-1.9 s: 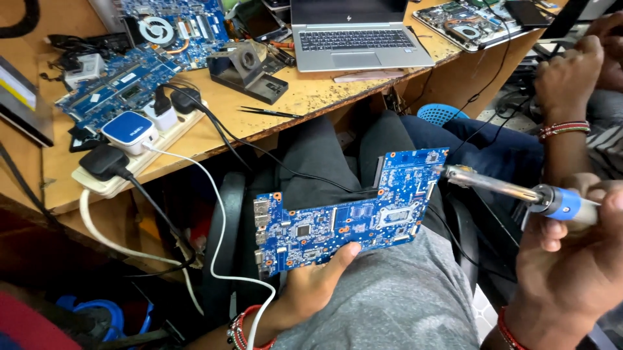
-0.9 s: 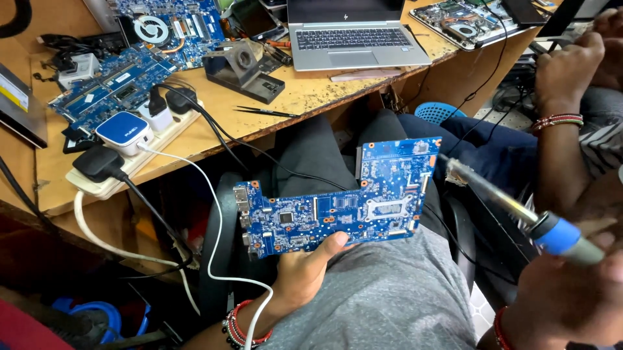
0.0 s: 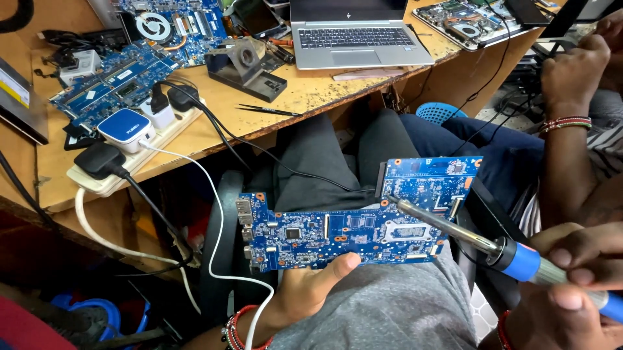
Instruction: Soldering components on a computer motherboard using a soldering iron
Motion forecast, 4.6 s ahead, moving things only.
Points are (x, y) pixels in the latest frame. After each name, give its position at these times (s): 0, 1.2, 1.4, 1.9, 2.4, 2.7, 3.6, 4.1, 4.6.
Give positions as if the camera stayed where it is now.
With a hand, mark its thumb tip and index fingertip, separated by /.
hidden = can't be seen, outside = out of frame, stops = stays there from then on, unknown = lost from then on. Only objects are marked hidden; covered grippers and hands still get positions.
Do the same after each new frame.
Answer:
blue-handled soldering iron: (506, 254) (503, 245) (506, 244) (500, 243) (553, 236) (537, 234) (510, 240) stops
right hand: (571, 295)/(582, 285) (555, 294)/(572, 281) (565, 291)/(579, 278) (553, 291)/(573, 279) (565, 242)/(603, 256) (573, 276)/(604, 263) (565, 267)/(576, 259) (566, 260)/(578, 255) (564, 256)/(574, 250)

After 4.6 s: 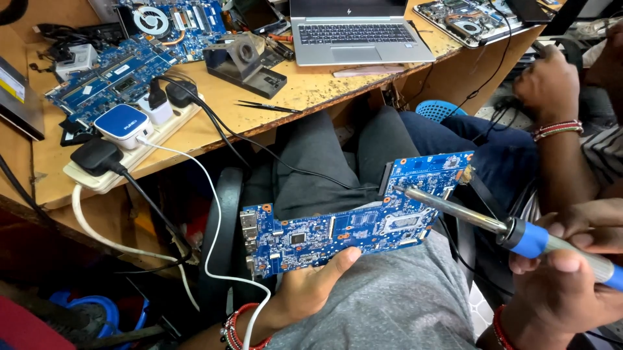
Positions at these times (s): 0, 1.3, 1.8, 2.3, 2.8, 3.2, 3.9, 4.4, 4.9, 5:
blue laptop motherboard: (356, 228) (354, 213) (346, 214) (343, 216) (348, 221) (351, 226) (356, 224) (353, 219) stops
blue-handled soldering iron: (514, 234) (527, 218) (566, 230) (572, 243) (561, 237) (546, 238) (539, 234) (545, 234) (528, 248) (526, 250)
left hand: (357, 253)/(356, 229) (353, 239)/(338, 203) (343, 240)/(338, 205) (345, 242)/(334, 199) (349, 244)/(350, 219) (357, 250)/(361, 233) (359, 248)/(368, 243) (358, 243)/(363, 229) (357, 237)/(368, 233) (355, 243)/(365, 235)
right hand: (569, 256)/(578, 250) (583, 231)/(587, 245) (618, 257)/outside outside outside (607, 282)/(617, 270) (595, 274)/(607, 271) (600, 11)/(598, 12) (600, 44)/(597, 28) (600, 47)/(606, 26)

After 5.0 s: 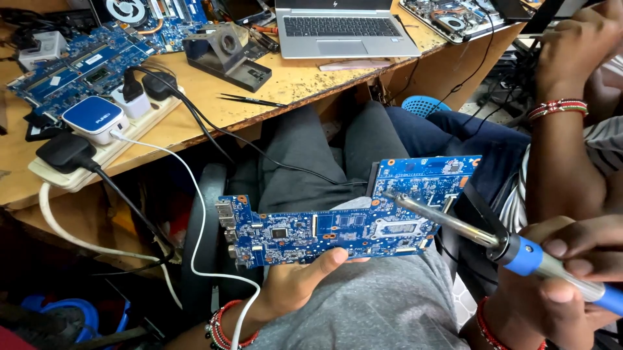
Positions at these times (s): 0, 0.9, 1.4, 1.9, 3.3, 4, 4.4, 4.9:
blue laptop motherboard: (344, 227) (342, 226) (339, 228) (340, 225) (338, 228) (338, 227) (338, 222) (333, 219)
blue-handled soldering iron: (510, 249) (507, 244) (508, 245) (507, 242) (510, 238) (509, 225) (508, 228) (520, 230)
left hand: (345, 253)/(356, 244) (345, 249)/(356, 248) (342, 251)/(354, 250) (340, 249)/(356, 242) (341, 248)/(356, 240) (336, 249)/(348, 242) (336, 245)/(351, 237) (330, 240)/(348, 243)
right hand: (582, 49)/(587, 29) (576, 53)/(569, 71) (591, 21)/(582, 35) (533, 47)/(541, 45) (548, 32)/(554, 29) (565, 32)/(549, 39) (535, 55)/(540, 64) (564, 65)/(562, 60)

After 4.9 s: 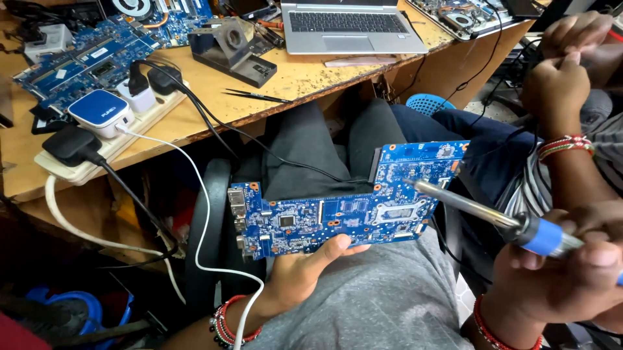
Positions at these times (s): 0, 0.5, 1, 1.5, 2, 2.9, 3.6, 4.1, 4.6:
blue-handled soldering iron: (528, 230) (501, 226) (502, 227) (502, 227) (501, 228) (505, 230) (499, 220) stops
left hand: (344, 235)/(360, 238) (348, 237)/(352, 221) (349, 239)/(352, 223) (351, 239)/(357, 224) (349, 244)/(361, 238) (344, 235)/(347, 212) (353, 258)/(367, 257) (356, 262)/(363, 252) (353, 260)/(365, 252)
right hand: (579, 63)/(577, 59) (570, 88)/(563, 79) (560, 78)/(558, 74) (553, 69)/(543, 62) (563, 39)/(555, 46) (548, 45)/(552, 64) (532, 49)/(509, 65) (548, 46)/(539, 51) (521, 67)/(529, 75)

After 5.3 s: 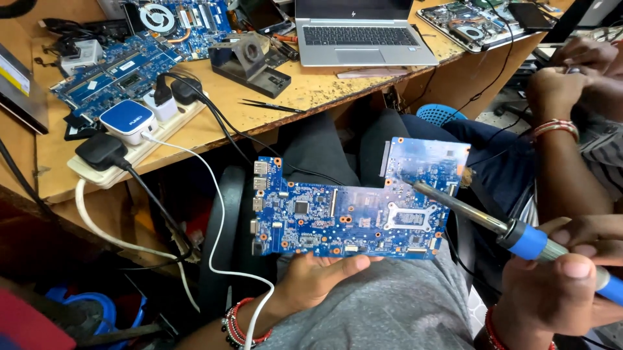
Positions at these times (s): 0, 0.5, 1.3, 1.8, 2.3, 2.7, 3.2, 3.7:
blue laptop motherboard: (357, 213) (358, 210) (359, 219) (359, 223) (374, 212) (376, 217) (379, 219) (380, 220)
blue-handled soldering iron: (514, 235) (515, 233) (520, 240) (518, 238) (545, 251) (549, 250) (541, 246) (538, 245)
left hand: (364, 258)/(374, 257) (363, 252)/(376, 229) (361, 260)/(362, 224) (361, 264)/(363, 233) (352, 242)/(353, 216) (350, 246)/(353, 216) (354, 250)/(357, 218) (359, 255)/(359, 232)
right hand: (554, 112)/(554, 87) (588, 57)/(581, 62) (581, 265)/(589, 265) (577, 264)/(587, 265) (589, 258)/(584, 288) (569, 261)/(603, 290) (614, 277)/(602, 282) (607, 277)/(601, 282)

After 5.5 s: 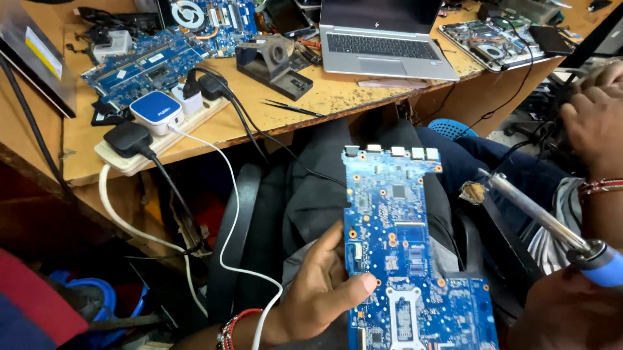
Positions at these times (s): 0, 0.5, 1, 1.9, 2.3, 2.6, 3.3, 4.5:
blue laptop motherboard: (401, 253) (404, 246) (402, 221) (381, 218) (372, 203) (373, 199) (374, 222) (372, 220)
blue-handled soldering iron: (592, 257) (579, 248) (558, 243) (470, 253) (389, 209) (395, 204) (482, 298) (489, 302)
left hand: (370, 273)/(371, 212) (375, 266)/(381, 209) (376, 243)/(376, 208) (371, 239)/(363, 208) (368, 230)/(366, 195) (373, 229)/(368, 192) (364, 237)/(356, 218) (370, 238)/(352, 207)
right hand: (569, 105)/(582, 99) (551, 112)/(556, 120) outside (485, 136)/(468, 127) (452, 152)/(454, 146) (457, 152)/(460, 146) outside/(521, 337) outside/(545, 347)

